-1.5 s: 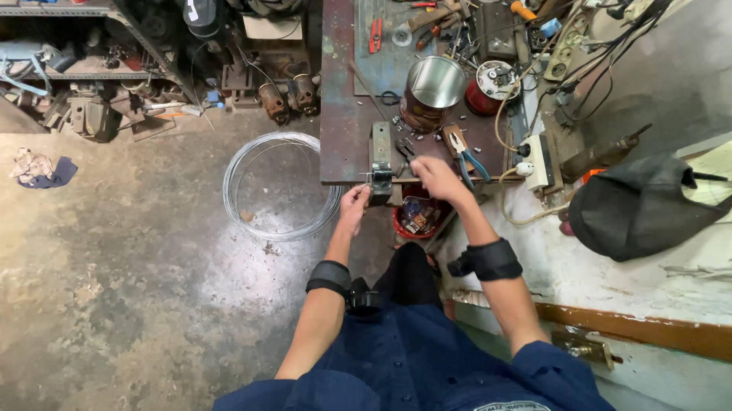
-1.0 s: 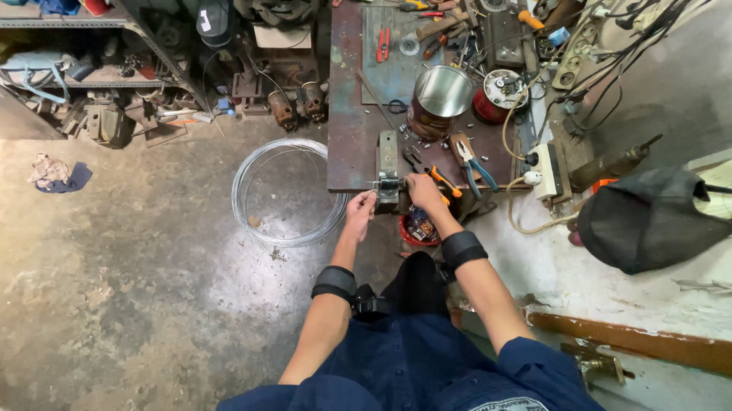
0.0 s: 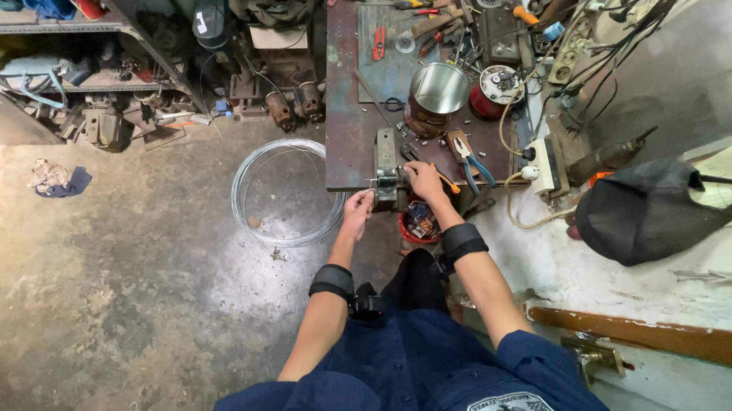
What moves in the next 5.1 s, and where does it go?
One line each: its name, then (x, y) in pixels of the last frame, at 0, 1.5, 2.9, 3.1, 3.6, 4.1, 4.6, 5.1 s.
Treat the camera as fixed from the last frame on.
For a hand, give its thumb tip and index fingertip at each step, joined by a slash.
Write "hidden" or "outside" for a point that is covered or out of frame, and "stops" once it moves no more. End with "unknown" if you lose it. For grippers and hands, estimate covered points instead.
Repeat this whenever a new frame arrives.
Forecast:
metal crank handle: (400, 175) (405, 197) (404, 166) (397, 163) (401, 204) (405, 164) (400, 199) (406, 170)
right hand: (405, 169)/(406, 165) (414, 201)/(417, 207) (413, 148)/(414, 159) (400, 143)/(403, 150) (406, 210)/(409, 217) (414, 147)/(415, 154) (405, 204)/(408, 209) (417, 155)/(419, 162)

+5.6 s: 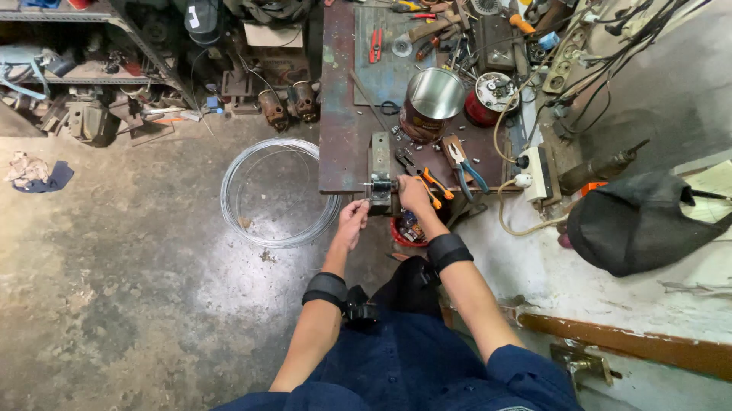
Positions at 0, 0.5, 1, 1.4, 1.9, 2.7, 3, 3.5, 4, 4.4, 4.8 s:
metal crank handle: (397, 184) (402, 196) (397, 184) (399, 207) (397, 170) (401, 173) (396, 188) (400, 185) (398, 182) (401, 182) (400, 172)
right hand: (398, 175)/(399, 177) (411, 197)/(415, 209) (400, 175)/(400, 178) (405, 218)/(408, 221) (401, 158)/(403, 159) (408, 165)/(408, 162) (398, 181)/(398, 182) (411, 185)/(410, 183) (408, 178)/(408, 178) (409, 178)/(409, 178) (410, 164)/(409, 166)

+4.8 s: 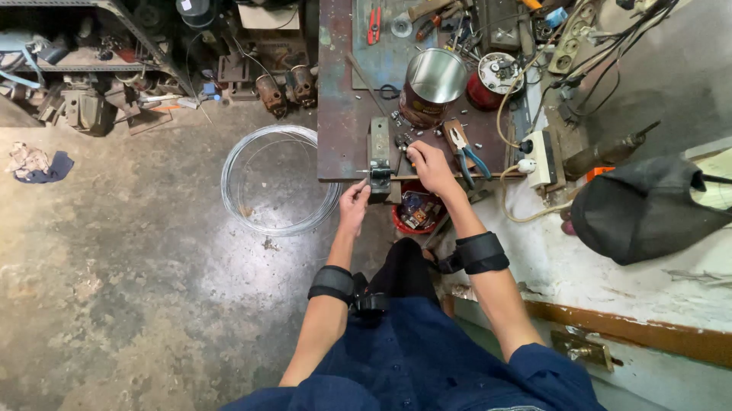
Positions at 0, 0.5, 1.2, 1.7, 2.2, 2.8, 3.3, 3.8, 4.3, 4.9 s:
metal crank handle: (400, 159) (394, 163) (400, 194) (398, 156) (398, 195) (396, 169) (401, 182) (394, 168) (400, 196) (396, 160)
right hand: (410, 150)/(409, 152) (398, 152)/(398, 151) (408, 209)/(409, 205) (402, 142)/(404, 139) (407, 207)/(407, 203) (399, 160)/(400, 158) (412, 179)/(412, 185) (397, 154)/(400, 161) (409, 198)/(412, 207) (401, 139)/(403, 149)

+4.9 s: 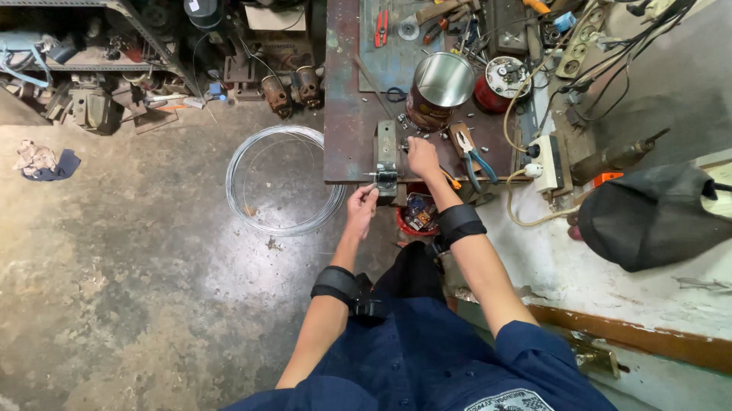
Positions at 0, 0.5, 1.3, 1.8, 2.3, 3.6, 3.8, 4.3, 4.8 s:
metal crank handle: (404, 158) (406, 194) (403, 185) (407, 155) (407, 194) (411, 168) (406, 153) (407, 193) (408, 158)
right hand: (409, 136)/(411, 146) (412, 196)/(414, 204) (407, 190)/(410, 193) (416, 139)/(421, 145) (412, 203)/(414, 207) (423, 167)/(422, 167) (413, 136)/(413, 137) (414, 206)/(413, 204) (411, 147)/(410, 147)

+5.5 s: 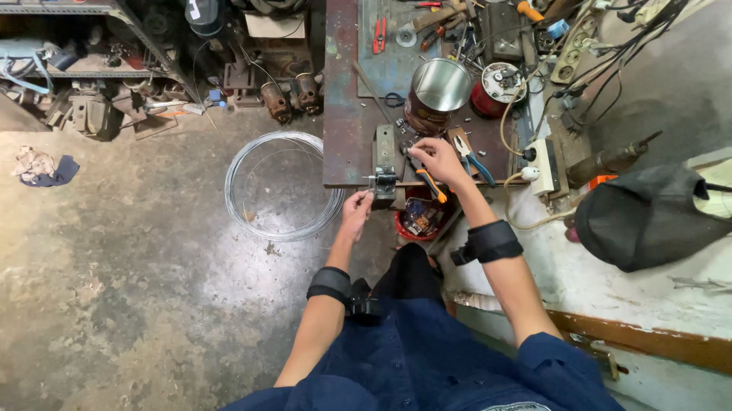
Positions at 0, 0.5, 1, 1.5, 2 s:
metal crank handle: (405, 163) (400, 199) (405, 179) (404, 167) (401, 165)
right hand: (410, 151)/(412, 153) (403, 204)/(408, 211) (414, 171)/(419, 185) (412, 148)/(415, 166) (407, 140)/(411, 157)

